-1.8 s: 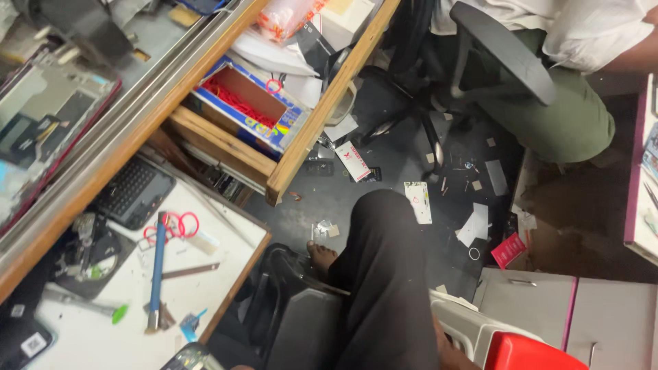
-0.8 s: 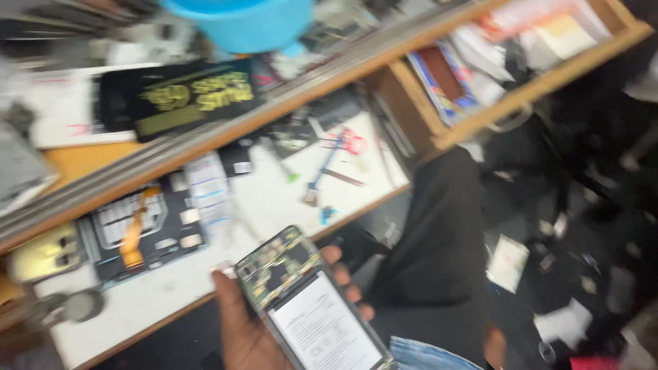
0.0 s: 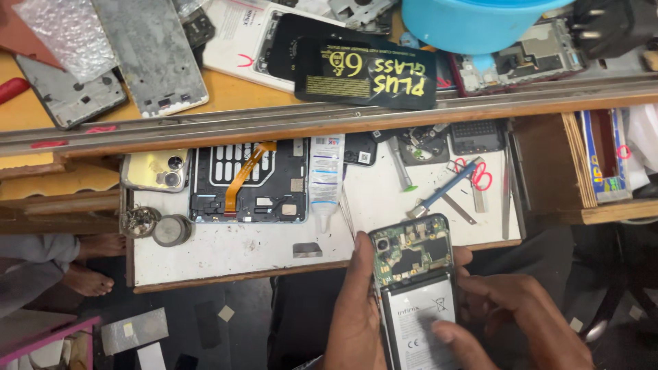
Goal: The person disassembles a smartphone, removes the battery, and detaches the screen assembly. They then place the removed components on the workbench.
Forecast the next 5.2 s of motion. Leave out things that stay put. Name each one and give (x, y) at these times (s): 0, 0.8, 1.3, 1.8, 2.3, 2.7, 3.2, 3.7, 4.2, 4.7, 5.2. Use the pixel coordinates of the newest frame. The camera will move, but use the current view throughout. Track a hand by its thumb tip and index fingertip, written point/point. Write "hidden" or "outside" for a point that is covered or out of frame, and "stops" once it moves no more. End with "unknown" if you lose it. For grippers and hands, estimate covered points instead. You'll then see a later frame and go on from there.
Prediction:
opened smartphone with exposed circuit board: (419, 308) (420, 314) (387, 299) (393, 297) (367, 281) (337, 282) (320, 270) (327, 266) (326, 263) (323, 269) (327, 272)
white-labelled Infinix battery: (425, 329) (420, 338) (389, 316) (396, 314) hidden hidden hidden hidden hidden hidden hidden
flat metal pry blade: (459, 209) (459, 209) (459, 209) (449, 205) (448, 205) (444, 203) (448, 202) (445, 202) stops
left hand: (350, 236)/(429, 232) (363, 235)/(441, 243) (376, 254)/(401, 254) (406, 298)/(408, 259) (368, 286)/(389, 279) (314, 265)/(356, 278) (280, 256)/(351, 259) (275, 246)/(384, 239) (273, 247)/(392, 236) (333, 235)/(407, 255) (264, 264)/(398, 260)
right hand: (447, 323)/(470, 285) (423, 332)/(449, 279) (467, 225)/(471, 214) (454, 218)/(467, 217) (451, 220)/(464, 213) (448, 220)/(463, 204) (452, 222)/(468, 214) (448, 221)/(465, 215) (443, 221)/(460, 215) stops

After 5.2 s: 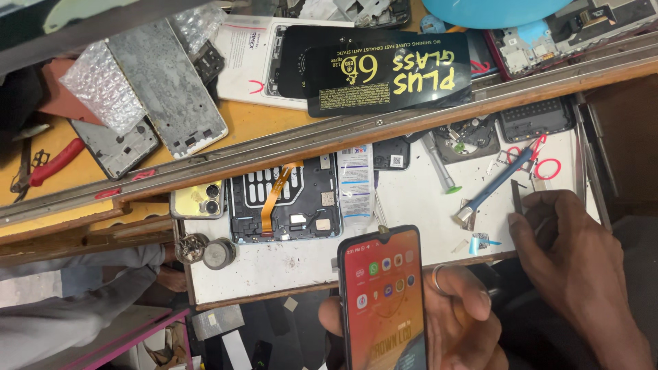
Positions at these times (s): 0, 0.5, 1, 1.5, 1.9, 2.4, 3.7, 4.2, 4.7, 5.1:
opened smartphone with exposed circuit board: (385, 310) (379, 308) (416, 295) (472, 307) (467, 302) (464, 294) (466, 291) (462, 283) (467, 283) (487, 300)
white-labelled Infinix battery: hidden hidden hidden (476, 325) (472, 320) (471, 311) (474, 304) (471, 299) (476, 300) (491, 325)
flat metal pry blade: (517, 200) (515, 197) (516, 197) (528, 196) (558, 194) (529, 204) (536, 212) stops
left hand: (319, 298)/(466, 302) (394, 279)/(477, 284) (391, 271)/(458, 253) (482, 306)/(487, 249) (480, 293)/(490, 245) (473, 282)/(480, 236) (477, 270)/(488, 231) (474, 266)/(484, 224) (483, 277)/(493, 225) (508, 307)/(519, 243)
right hand: (516, 222)/(540, 213) (509, 219)/(539, 211) (514, 215)/(534, 194) (531, 215)/(539, 195) (559, 209)/(560, 206) (558, 214)/(559, 198) (559, 357)/(553, 337) outside/(561, 362) outside (582, 345)/(575, 322)

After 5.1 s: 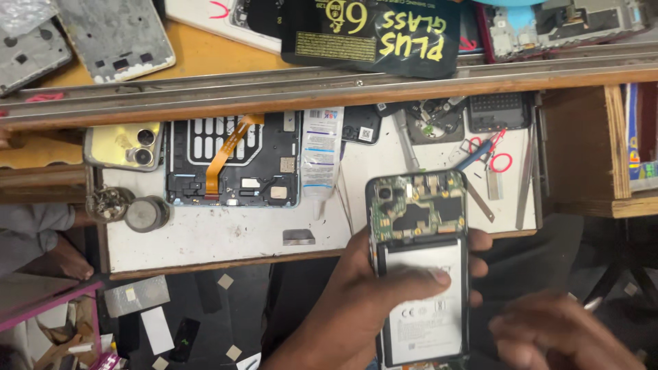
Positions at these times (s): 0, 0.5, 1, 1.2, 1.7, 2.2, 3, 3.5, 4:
opened smartphone with exposed circuit board: (422, 275) (454, 301) (453, 293) (446, 296) (418, 299) (390, 287) (385, 277) (388, 278) (399, 277)
white-labelled Infinix battery: (423, 300) (451, 319) (447, 313) (445, 314) (418, 320) (390, 304) (385, 297) (389, 296) (400, 297)
flat metal pry blade: (478, 199) (478, 199) (478, 199) (478, 199) (478, 199) (473, 191) (439, 198) hidden hidden
left hand: (441, 283)/(458, 223) (454, 286)/(440, 219) (440, 273)/(448, 249) (442, 278)/(453, 244) (429, 279)/(402, 227) (385, 256)/(388, 246) (382, 246)/(386, 235) (386, 248)/(388, 237) (399, 249)/(401, 236)
right hand: (492, 322)/(489, 301) (454, 331)/(450, 285) (437, 325)/(444, 282) (435, 327)/(444, 284) (410, 335)/(412, 293) (483, 224)/(487, 210) (481, 234)/(429, 198) (461, 230)/(426, 194) (515, 245)/(517, 240)

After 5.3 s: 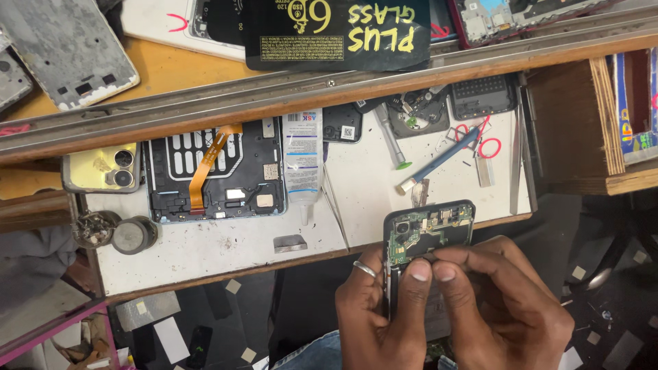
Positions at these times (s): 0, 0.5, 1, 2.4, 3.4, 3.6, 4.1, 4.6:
opened smartphone with exposed circuit board: (427, 283) (419, 284) (409, 283) (435, 274) (441, 265) (436, 265) stops
white-labelled Infinix battery: (432, 308) (425, 300) (418, 300) (442, 299) (446, 284) (442, 282) (441, 296) (455, 295)
flat metal pry blade: (437, 252) (467, 238) (493, 167) (476, 172) stops
left hand: (425, 261)/(430, 251) (420, 261)/(420, 235) (406, 252)/(407, 237) (391, 240)/(423, 256) (396, 243)/(434, 240) (394, 244)/(430, 243) (397, 246)/(437, 245) (390, 236)/(426, 234)
right hand: (444, 265)/(442, 252) (481, 242)/(482, 226) (496, 174)/(505, 162) (421, 281)/(434, 254) (417, 309)/(472, 240) (417, 300)/(461, 232) (441, 271)/(442, 254) (474, 267)/(477, 256)

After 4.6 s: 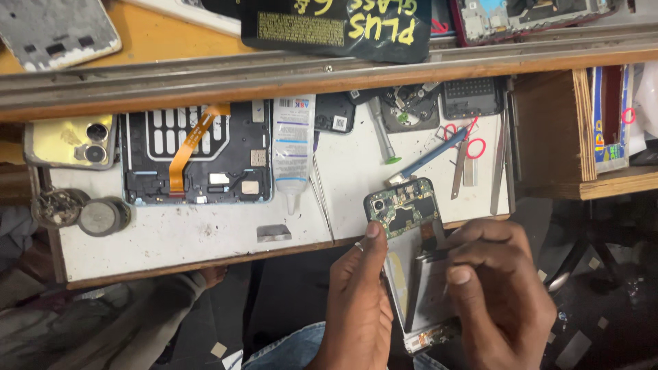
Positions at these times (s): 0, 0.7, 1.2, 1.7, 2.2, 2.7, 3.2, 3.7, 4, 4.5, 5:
opened smartphone with exposed circuit board: (413, 265) (410, 266) (357, 257) (366, 262) (372, 265) (373, 260) (383, 253) (382, 257) (383, 255) (385, 252) (388, 250)
white-labelled Infinix battery: (434, 290) (583, 280) (523, 243) (468, 173) (457, 166) stops
left hand: (372, 230)/(407, 231) (358, 227)/(393, 226) (312, 220)/(338, 211) (319, 218)/(343, 215) (326, 218)/(349, 218) (383, 242)/(384, 222) (394, 240)/(394, 224) (391, 238)/(390, 224) (391, 237)/(392, 224) (392, 237)/(394, 226) (394, 245)/(393, 225)
right hand: (451, 264)/(455, 253) (598, 218)/(600, 218) (543, 217)/(540, 191) (477, 147)/(495, 118) (462, 140)/(492, 123) (451, 249)/(457, 236) (416, 334)/(413, 293) (426, 349)/(413, 295) (423, 340)/(416, 295) (420, 334)/(412, 293) (421, 330)/(414, 293)

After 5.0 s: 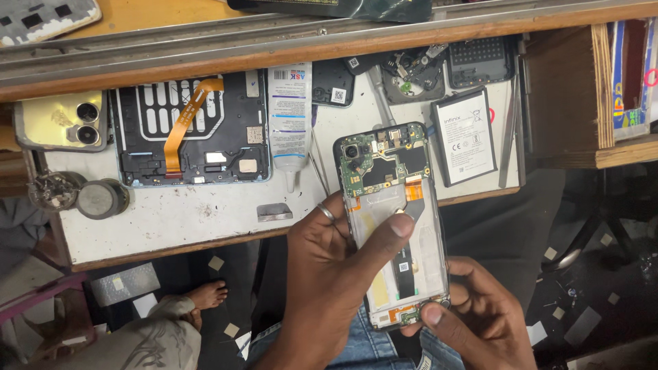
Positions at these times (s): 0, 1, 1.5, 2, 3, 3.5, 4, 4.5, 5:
opened smartphone with exposed circuit board: (392, 227) (446, 323) (442, 325) (441, 324) (464, 298) (469, 297) (469, 300) (463, 307) (456, 301)
left hand: (397, 219)/(396, 200) (430, 291)/(414, 270) (432, 285)/(422, 271) (430, 282)/(422, 270) (414, 286)/(423, 256) (400, 309)/(415, 258) (405, 304)/(418, 257) (412, 297)/(420, 275) (419, 284)/(420, 247)
right hand: (427, 307)/(420, 270) (466, 270)/(462, 251) (463, 282)/(455, 252) (463, 281)/(456, 252) (498, 243)/(496, 213) (503, 241)/(499, 214) (500, 244)/(495, 216) (490, 259)/(486, 232) (487, 256)/(490, 230)

